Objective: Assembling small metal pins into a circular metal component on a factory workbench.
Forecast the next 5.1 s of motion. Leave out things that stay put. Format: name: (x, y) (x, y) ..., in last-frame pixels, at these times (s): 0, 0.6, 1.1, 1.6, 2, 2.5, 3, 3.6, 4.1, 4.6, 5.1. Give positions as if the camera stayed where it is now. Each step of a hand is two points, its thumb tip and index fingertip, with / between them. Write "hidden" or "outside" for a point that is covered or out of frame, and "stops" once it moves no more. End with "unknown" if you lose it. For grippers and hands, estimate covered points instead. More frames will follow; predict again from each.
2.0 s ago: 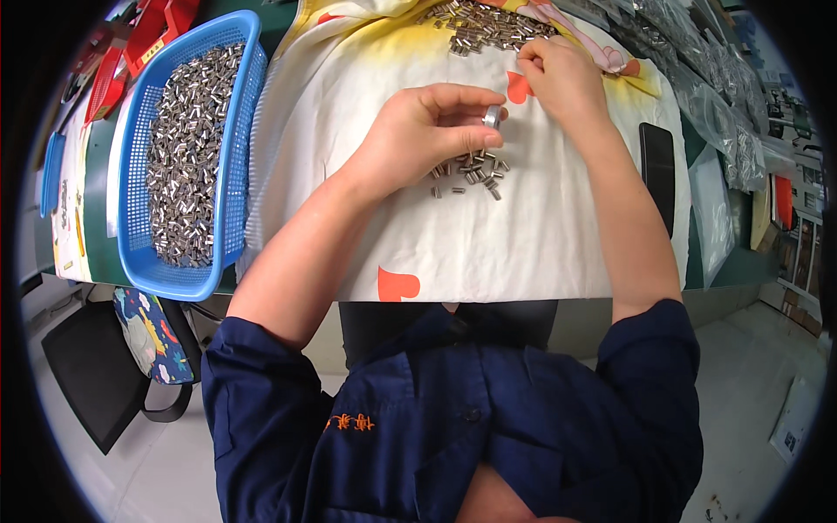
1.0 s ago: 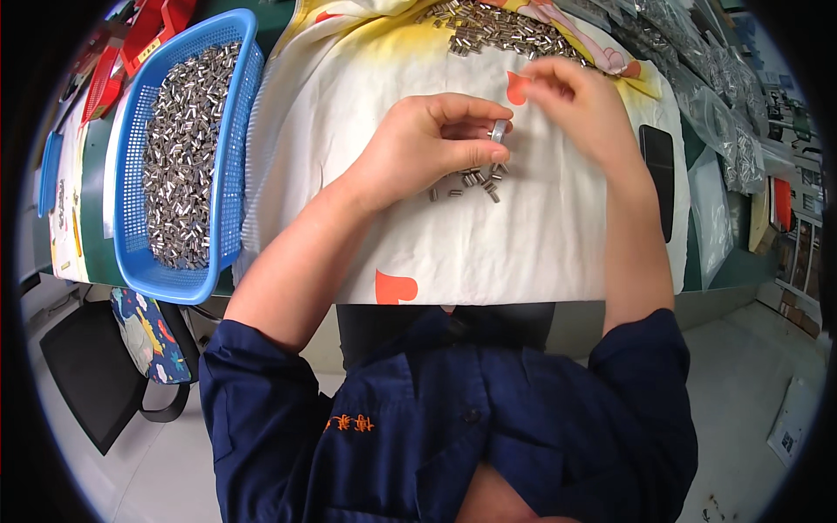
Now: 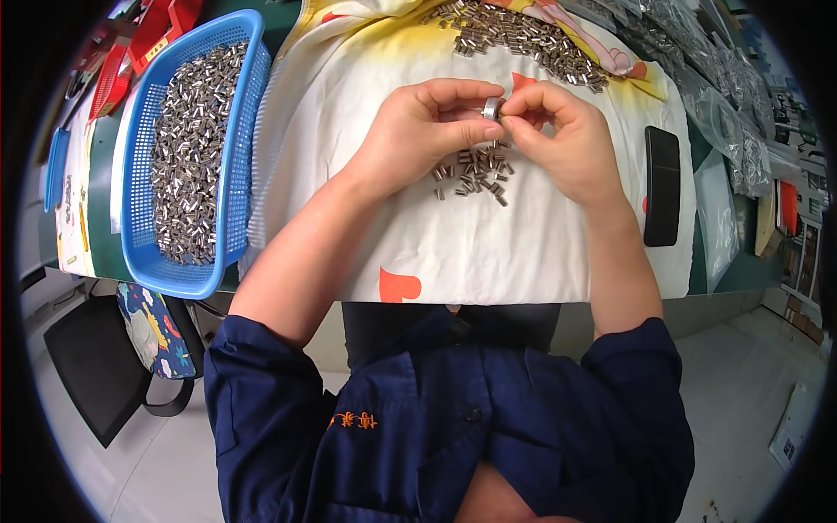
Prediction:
round metal ring gauge: (493, 109) (497, 128) (496, 117) (487, 107) (487, 109) (499, 131) (493, 113) (487, 108) (498, 128) (486, 115) (490, 111)
left hand: (494, 129)/(495, 95) (499, 149)/(504, 119) (498, 137)/(502, 108) (489, 126)/(489, 94) (489, 130)/(485, 97) (494, 153)/(502, 119) (495, 131)/(497, 99) (487, 129)/(484, 98) (500, 146)/(501, 117) (493, 135)/(496, 104) (491, 128)/(488, 97)
right hand: (507, 120)/(509, 113) (527, 90)/(524, 86) (525, 66)/(523, 57) (507, 120)/(503, 110) (505, 122)/(508, 113) (541, 65)/(542, 59) (537, 86)/(534, 82) (505, 116)/(507, 106) (552, 82)/(555, 71) (543, 95)/(538, 87) (508, 120)/(509, 112)

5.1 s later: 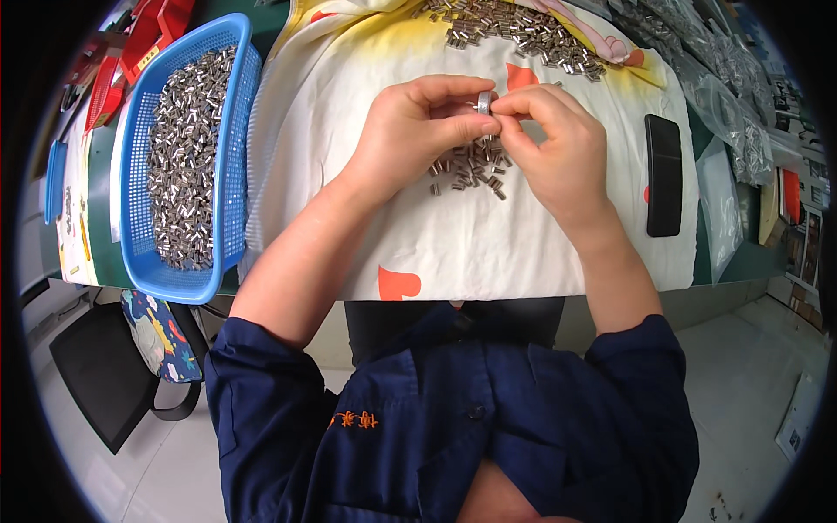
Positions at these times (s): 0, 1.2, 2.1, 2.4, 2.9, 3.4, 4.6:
round metal ring gauge: (484, 103) (483, 103) (495, 135) (503, 187) (479, 102) (478, 105) (499, 118)
white and yellow cloth with red hearts: (467, 157) (467, 157) (467, 157) (467, 157) (467, 157) (467, 157) (458, 142)
left hand: (485, 121)/(482, 89) (485, 122)/(488, 89) (493, 157)/(497, 124) (495, 204)/(509, 170) (479, 120)/(484, 84) (481, 125)/(480, 94) (503, 140)/(504, 109)
right hand: (502, 112)/(503, 104) (506, 117)/(500, 104) (572, 91)/(570, 81) (550, 90)/(547, 83) (502, 113)/(498, 103) (500, 114)/(505, 113) outside

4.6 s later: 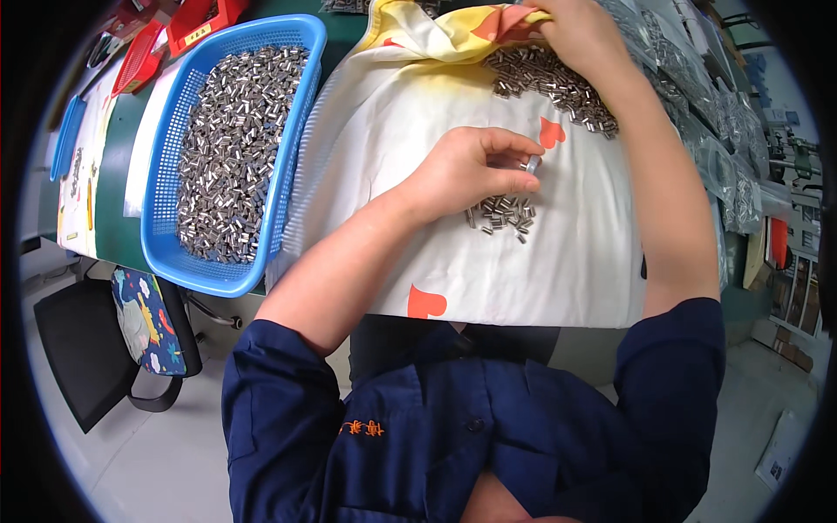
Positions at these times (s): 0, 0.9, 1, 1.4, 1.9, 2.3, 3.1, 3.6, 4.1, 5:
round metal ring gauge: (532, 165) (540, 209) (543, 224) (539, 232) (531, 229) (519, 205) (532, 142) (530, 142) (532, 148) (535, 174)
heap of small metal pins: (552, 82) (552, 82) (532, 106) (553, 100) (563, 93) (542, 94) (560, 98) stops
left hand: (534, 185)/(536, 157) (530, 227)/(542, 194) (529, 240)/(545, 208) (528, 249)/(545, 219) (518, 247)/(535, 218) (518, 231)/(533, 198) (531, 164)/(536, 138) (528, 159)/(531, 130) (532, 164)/(529, 134) (530, 191)/(537, 160)
right hand: (547, 21)/(538, 18) (576, 91)/(572, 67) (549, 110)/(541, 92) (483, 135)/(475, 120) (509, 124)/(511, 115) (567, 106)/(567, 95) (553, 136)/(545, 130) (547, 153)/(543, 142) (548, 158)/(550, 152) (561, 152)/(560, 146)

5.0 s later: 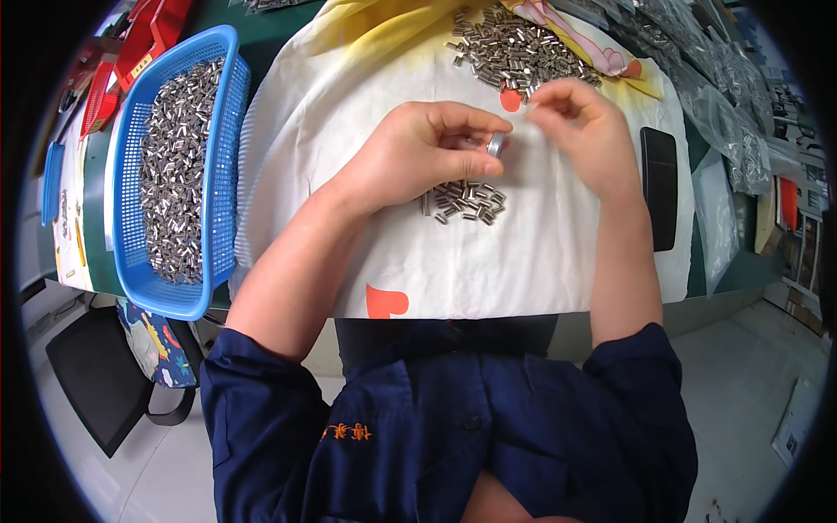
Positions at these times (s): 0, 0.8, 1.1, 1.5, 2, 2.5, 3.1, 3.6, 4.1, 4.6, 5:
round metal ring gauge: (496, 144) (491, 134) (489, 126) (488, 116) (486, 116) (503, 149) (486, 120) (490, 122) (501, 145) (496, 135) (499, 144)
left hand: (491, 164)/(499, 127) (488, 155)/(500, 120) (486, 148)/(497, 109) (490, 137)/(491, 99) (488, 137)/(485, 101) (490, 169)/(503, 133) (489, 143)/(495, 105) (490, 141)/(486, 105) (492, 162)/(503, 127) (499, 164)/(506, 127) (497, 178)/(507, 141)
right hand: (527, 114)/(525, 106) (529, 101)/(531, 98) (529, 105)/(528, 100) (510, 125)/(505, 115) (505, 124)/(505, 116) (539, 97)/(536, 89) (509, 126)/(508, 114) (508, 133)/(511, 127) (527, 113)/(527, 103) (529, 103)/(529, 99) (527, 118)/(518, 110)

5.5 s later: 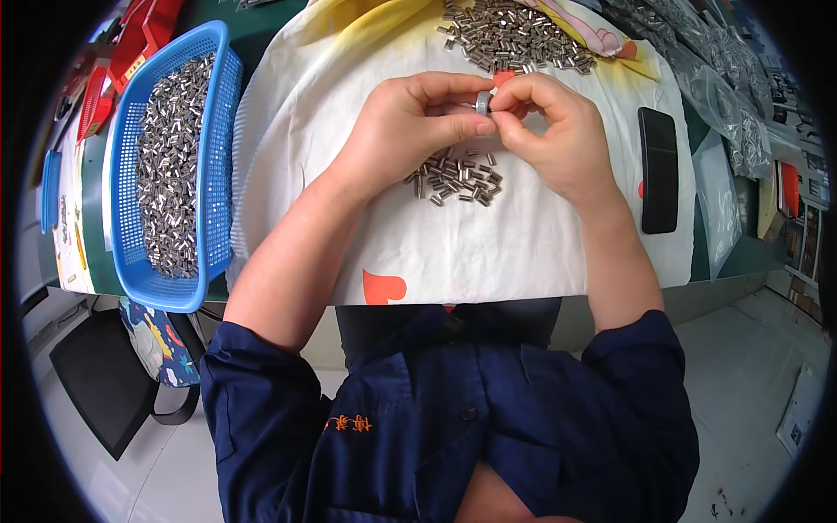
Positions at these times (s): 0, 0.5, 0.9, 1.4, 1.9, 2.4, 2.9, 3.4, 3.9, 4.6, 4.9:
round metal ring gauge: (483, 103) (485, 108) (497, 141) (504, 157) (484, 95) (486, 104) (490, 113) (505, 170) (481, 94) (483, 99) (501, 139)
left hand: (486, 122)/(491, 86) (488, 126)/(492, 93) (489, 166)/(502, 131) (492, 179)/(507, 146) (484, 117)/(490, 80) (487, 123)/(485, 90) (488, 139)/(501, 103) (492, 188)/(508, 153) (482, 117)/(487, 79) (486, 118)/(484, 86) (492, 160)/(505, 126)
right hand: (500, 114)/(500, 106) (500, 115)/(499, 108) (523, 91)/(522, 79) (506, 86)/(508, 80) (506, 100)/(500, 91) (502, 112)/(506, 101) (505, 110)/(517, 90) (539, 86)/(542, 80) (506, 106)/(502, 97) (504, 116)/(506, 103) (535, 81)/(533, 71)

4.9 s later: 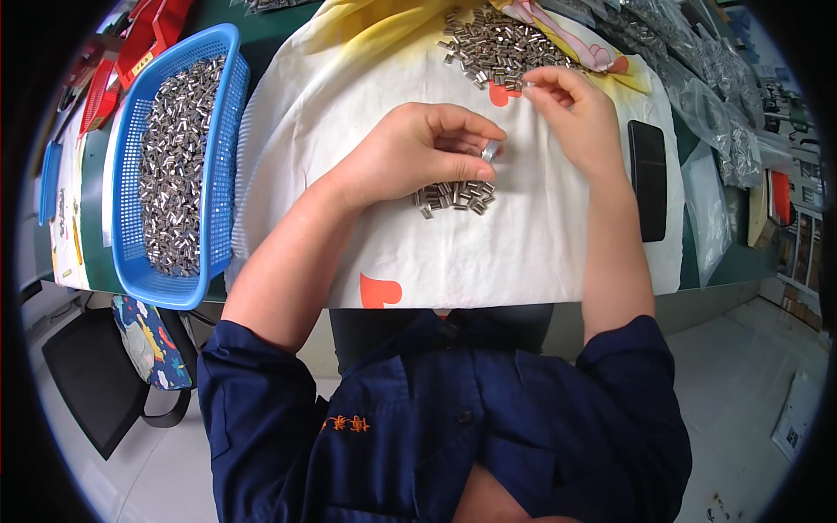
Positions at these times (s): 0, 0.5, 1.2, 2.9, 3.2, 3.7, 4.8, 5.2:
round metal ring gauge: (490, 150) (478, 117) (477, 119) (480, 117) (491, 168) (477, 109) (484, 141) (471, 105)
left hand: (482, 170)/(495, 138) (476, 140)/(484, 105) (479, 140)/(480, 109) (477, 132)/(478, 103) (481, 186)/(494, 152) (479, 135)/(484, 104) (477, 162)/(488, 129) (473, 125)/(475, 97)
right hand: (524, 94)/(522, 86) (508, 104)/(507, 98) (495, 127)/(495, 118) (492, 126)/(495, 115) (474, 77)/(478, 73) (502, 96)/(502, 90) (515, 91)/(517, 84) (503, 111)/(500, 104)

